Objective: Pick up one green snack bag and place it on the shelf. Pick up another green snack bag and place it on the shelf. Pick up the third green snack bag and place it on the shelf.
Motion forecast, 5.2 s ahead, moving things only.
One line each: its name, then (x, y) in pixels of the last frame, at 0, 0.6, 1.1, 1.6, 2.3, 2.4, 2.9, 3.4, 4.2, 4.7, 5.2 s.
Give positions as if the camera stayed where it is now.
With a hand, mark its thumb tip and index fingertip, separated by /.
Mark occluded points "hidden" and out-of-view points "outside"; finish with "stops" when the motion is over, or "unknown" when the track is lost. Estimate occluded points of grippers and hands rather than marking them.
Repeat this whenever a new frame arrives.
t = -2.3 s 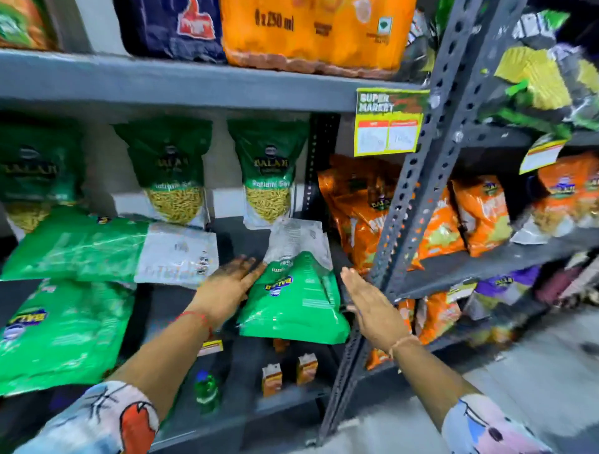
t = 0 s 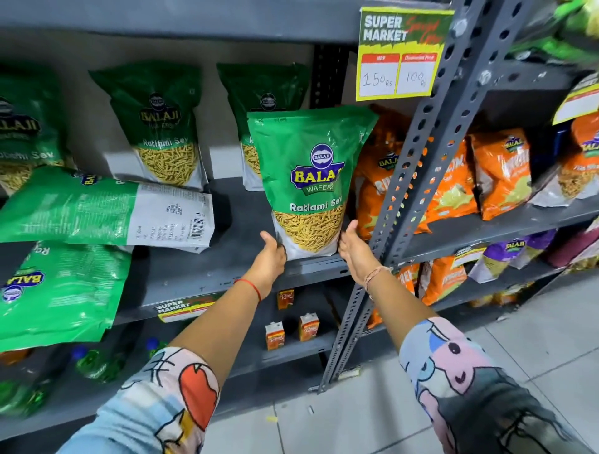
green Balaji Ratlami Sev snack bag: hidden (106, 213) (106, 213) (184, 168) (179, 174) (179, 173) (199, 175) (197, 182) (191, 191) stops
green Balaji Ratlami Sev snack bag: (54, 292) (54, 292) (54, 292) (54, 292) (54, 292) (54, 292) (54, 292) (54, 292) (54, 292) (70, 273) (67, 195)
right hand: (346, 222)/(339, 231) (201, 225)/(207, 225) (143, 174)/(155, 177) (218, 207)/(222, 198) (164, 250)/(207, 201) (180, 240)/(207, 196) (224, 231)/(233, 204) (237, 217)/(241, 219) (232, 261)/(245, 243) (149, 266)/(116, 230) (109, 206)/(125, 194)

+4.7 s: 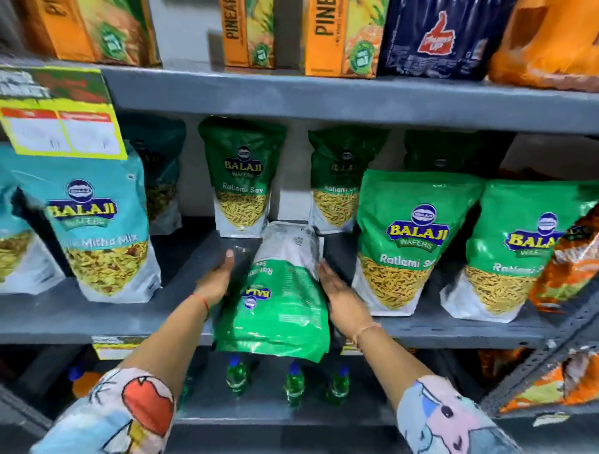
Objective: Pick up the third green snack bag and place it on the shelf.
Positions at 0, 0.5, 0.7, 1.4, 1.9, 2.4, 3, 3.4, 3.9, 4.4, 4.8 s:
green Balaji Ratlami Sev snack bag: (278, 292) (289, 226) (297, 208) (299, 203) (288, 234) (288, 235) (249, 231) (226, 230) (224, 233) (229, 234) (223, 233)
left hand: (232, 251)/(228, 262) (224, 212)/(257, 227) (245, 197)/(261, 206) unknown
right hand: (333, 298)/(315, 262) (317, 241)/(324, 232) (319, 215)/(331, 214) (318, 242)/(322, 243) (313, 274)/(311, 270) (295, 294)/(325, 259) (257, 290)/(264, 264) (241, 286)/(255, 254) (274, 229)/(275, 231) (255, 290)/(254, 274) (245, 289)/(248, 275)

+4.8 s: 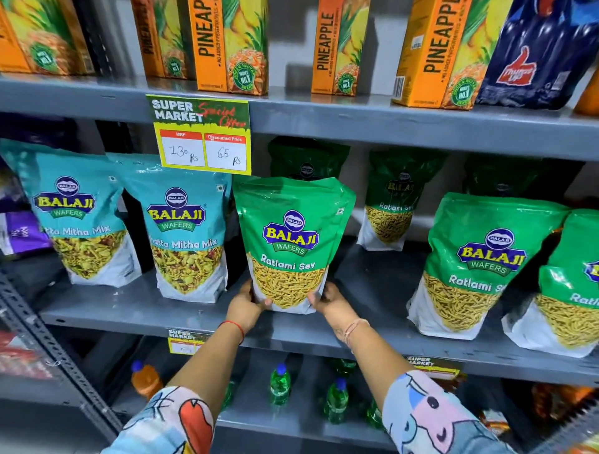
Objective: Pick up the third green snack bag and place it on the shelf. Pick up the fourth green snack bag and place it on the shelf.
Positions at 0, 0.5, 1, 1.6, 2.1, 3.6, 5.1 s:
green Balaji Ratlami Sev snack bag: (564, 286) (564, 286) (564, 286) (564, 286) (564, 286) (555, 280) (538, 274)
green Balaji Ratlami Sev snack bag: (477, 265) (477, 265) (456, 263) (416, 257) (422, 258) (405, 259) (405, 259)
green Balaji Ratlami Sev snack bag: (291, 243) (276, 244) stops
left hand: (269, 302)/(257, 279) (371, 308)/(351, 297) (446, 320)/(407, 294) (407, 307)/(383, 285) (370, 245)/(382, 243) (561, 338)/(505, 302) (503, 262)/(491, 254)
right hand: (306, 298)/(307, 285) (440, 356)/(440, 358) (466, 318)/(474, 286) (428, 305)/(436, 276) (469, 247)/(471, 244) (584, 334)/outside outside

